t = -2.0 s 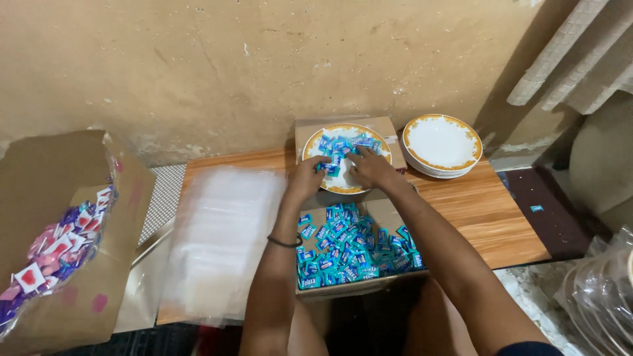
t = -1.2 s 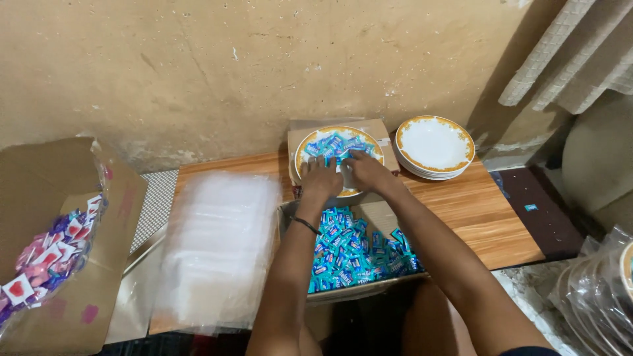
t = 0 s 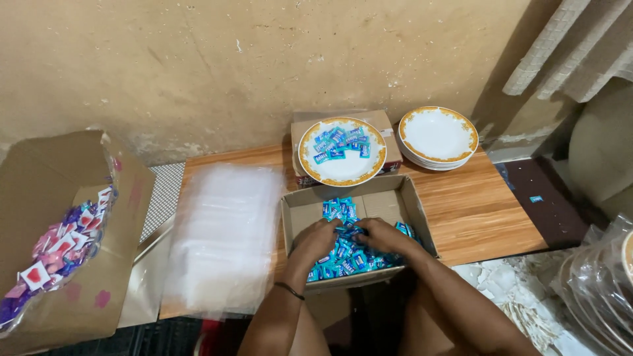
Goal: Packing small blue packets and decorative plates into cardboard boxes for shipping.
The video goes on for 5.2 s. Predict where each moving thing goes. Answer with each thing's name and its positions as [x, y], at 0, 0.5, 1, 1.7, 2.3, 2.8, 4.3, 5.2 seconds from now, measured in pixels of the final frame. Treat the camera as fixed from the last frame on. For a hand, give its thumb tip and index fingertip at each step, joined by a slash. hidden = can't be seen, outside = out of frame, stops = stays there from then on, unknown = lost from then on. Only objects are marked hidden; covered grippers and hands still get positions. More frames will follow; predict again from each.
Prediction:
small blue candy packet: hidden [362, 219] [356, 183] [346, 163] [346, 163] [346, 163] [366, 154] [364, 155]
small blue candy packet: hidden [325, 224] [324, 224] [319, 218] [330, 215] [333, 143] hidden hidden
left hand: [333, 235]/[341, 223] [330, 231]/[332, 227] [323, 227]/[328, 224] [324, 219]/[326, 219] [330, 230]/[330, 229] [337, 158]/[344, 149] [363, 147]/[353, 139] [363, 164]/[356, 146]
right hand: [359, 236]/[353, 228] [357, 218]/[356, 227] [359, 185]/[351, 186] [355, 225]/[351, 226] [353, 238]/[351, 239] stops

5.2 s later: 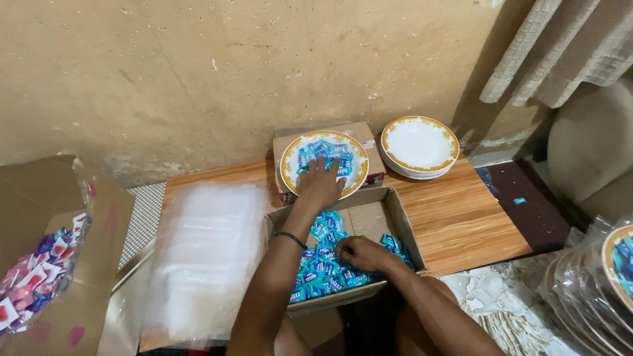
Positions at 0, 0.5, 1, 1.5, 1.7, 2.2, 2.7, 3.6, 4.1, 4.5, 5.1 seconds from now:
small blue candy packet: hidden hidden hidden [354, 224] [355, 227] [344, 210] [329, 179] [334, 170] [334, 170] [334, 170] hidden
small blue candy packet: hidden hidden hidden [306, 228] [304, 221] [305, 224] [309, 226] [310, 228] [308, 222] [334, 208] [325, 175]
left hand: [344, 179]/[337, 160] [330, 246]/[321, 227] [328, 264]/[332, 248] [306, 232]/[311, 218] [310, 227]/[308, 212] [308, 225]/[312, 220] [314, 231]/[318, 225] [317, 232]/[315, 230] [305, 216]/[307, 219] [333, 200]/[334, 204] [339, 193]/[341, 183]
right hand: [341, 253]/[338, 253] [341, 252]/[346, 231] [342, 258]/[334, 249] [349, 232]/[346, 224] [348, 220]/[347, 211] [350, 212]/[339, 201] [330, 175]/[329, 180] [331, 213]/[327, 203] [340, 256]/[342, 250] stops

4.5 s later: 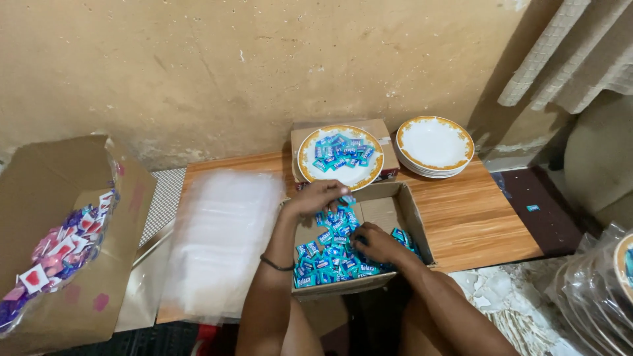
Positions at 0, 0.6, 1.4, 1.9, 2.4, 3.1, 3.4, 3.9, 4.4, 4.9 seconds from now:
small blue candy packet: [347, 199] [339, 167] [340, 167] [340, 167] [340, 167] [340, 167] [340, 167] hidden hidden hidden
small blue candy packet: hidden hidden hidden hidden [369, 226] [372, 217] [365, 190] [346, 169] [353, 162] [352, 161]
small blue candy packet: hidden hidden hidden hidden [318, 213] [315, 214] [313, 212] [317, 215] [318, 218] [323, 232]
left hand: [346, 190]/[347, 194] [353, 185]/[354, 176] [341, 263]/[330, 233] [334, 259]/[333, 243] [322, 216]/[324, 210] [321, 208]/[318, 211] [321, 210]/[321, 211] [323, 216]/[324, 213] [320, 217]/[324, 216] [322, 228]/[325, 230]
right hand: [352, 244]/[353, 241] [354, 242]/[353, 242] [355, 250]/[360, 232] [352, 255]/[348, 246] [360, 229]/[355, 225] [368, 224]/[362, 210] [367, 193]/[363, 183] [352, 178]/[344, 172] [342, 178]/[347, 168] [340, 251]/[343, 253]

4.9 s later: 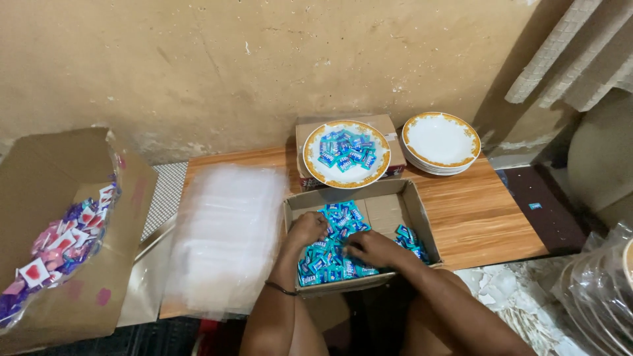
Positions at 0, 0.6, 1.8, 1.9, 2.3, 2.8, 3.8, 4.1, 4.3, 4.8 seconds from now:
small blue candy packet: [325, 227] [331, 164] [318, 150] stops
small blue candy packet: hidden hidden hidden hidden hidden [359, 228] [372, 152] [355, 168] [356, 163] [358, 163]
left hand: [325, 224]/[327, 226] [328, 171]/[326, 150] [342, 239]/[321, 218] [341, 251]/[325, 219] [338, 251]/[338, 233] [332, 230]/[333, 224] [334, 229]/[338, 222] [333, 225]/[337, 219] [325, 228]/[335, 219] [327, 227]/[331, 216]
right hand: [344, 248]/[347, 250] [346, 241]/[347, 242] [360, 232]/[359, 218] [359, 240]/[360, 221] [360, 248]/[352, 235] [358, 230]/[353, 227] [372, 156]/[368, 148] [353, 178]/[353, 176] [351, 169]/[355, 163] [349, 163]/[354, 159]

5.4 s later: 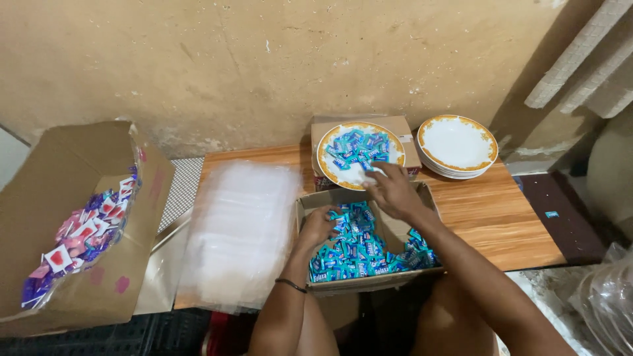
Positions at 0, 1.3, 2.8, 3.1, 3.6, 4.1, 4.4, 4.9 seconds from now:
small blue candy packet: [333, 215] [366, 169] [354, 166] stops
small blue candy packet: hidden hidden hidden hidden [376, 247] [376, 226] [386, 209] [380, 192]
small blue candy packet: hidden hidden hidden hidden [337, 228] [330, 208] stops
left hand: [336, 223]/[342, 212] [385, 182]/[374, 176] [353, 268]/[347, 228] [346, 263]/[351, 239] [332, 235]/[338, 222] [334, 214]/[336, 208] [330, 207]/[332, 199] [327, 208]/[336, 196]
right hand: [369, 186]/[364, 174] [362, 233]/[365, 243] [366, 257]/[368, 236] [362, 263]/[365, 248] [373, 258]/[371, 250] [373, 230]/[381, 230] [383, 213]/[380, 215] [380, 196]/[379, 198]

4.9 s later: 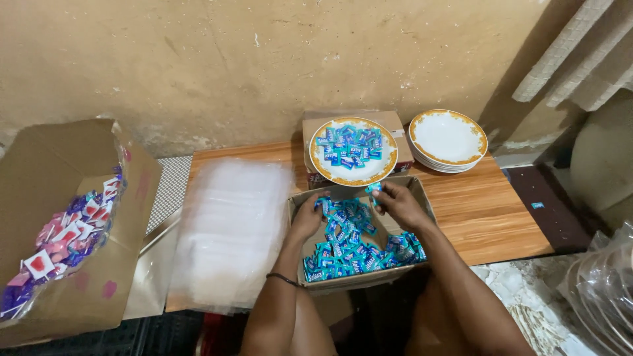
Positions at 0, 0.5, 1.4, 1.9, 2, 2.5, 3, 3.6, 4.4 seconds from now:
small blue candy packet: [374, 188] [366, 162] stops
small blue candy packet: [322, 202] [327, 203] [328, 207] [338, 183] [343, 176] [340, 165] [335, 165] stops
left hand: [320, 205]/[329, 192] [334, 209]/[329, 197] [333, 214]/[328, 206] [340, 184]/[335, 180] [345, 174]/[342, 168] [356, 173]/[344, 165] [344, 211]/[341, 204] [342, 279]/[345, 230] [329, 222]/[334, 212]
right hand: [373, 192]/[373, 194] [368, 165]/[363, 160] [360, 240]/[362, 243] [360, 234]/[366, 241] [361, 234]/[366, 241] [361, 232]/[365, 239] [372, 230]/[369, 227] [370, 274]/[365, 240] [371, 226]/[367, 219]

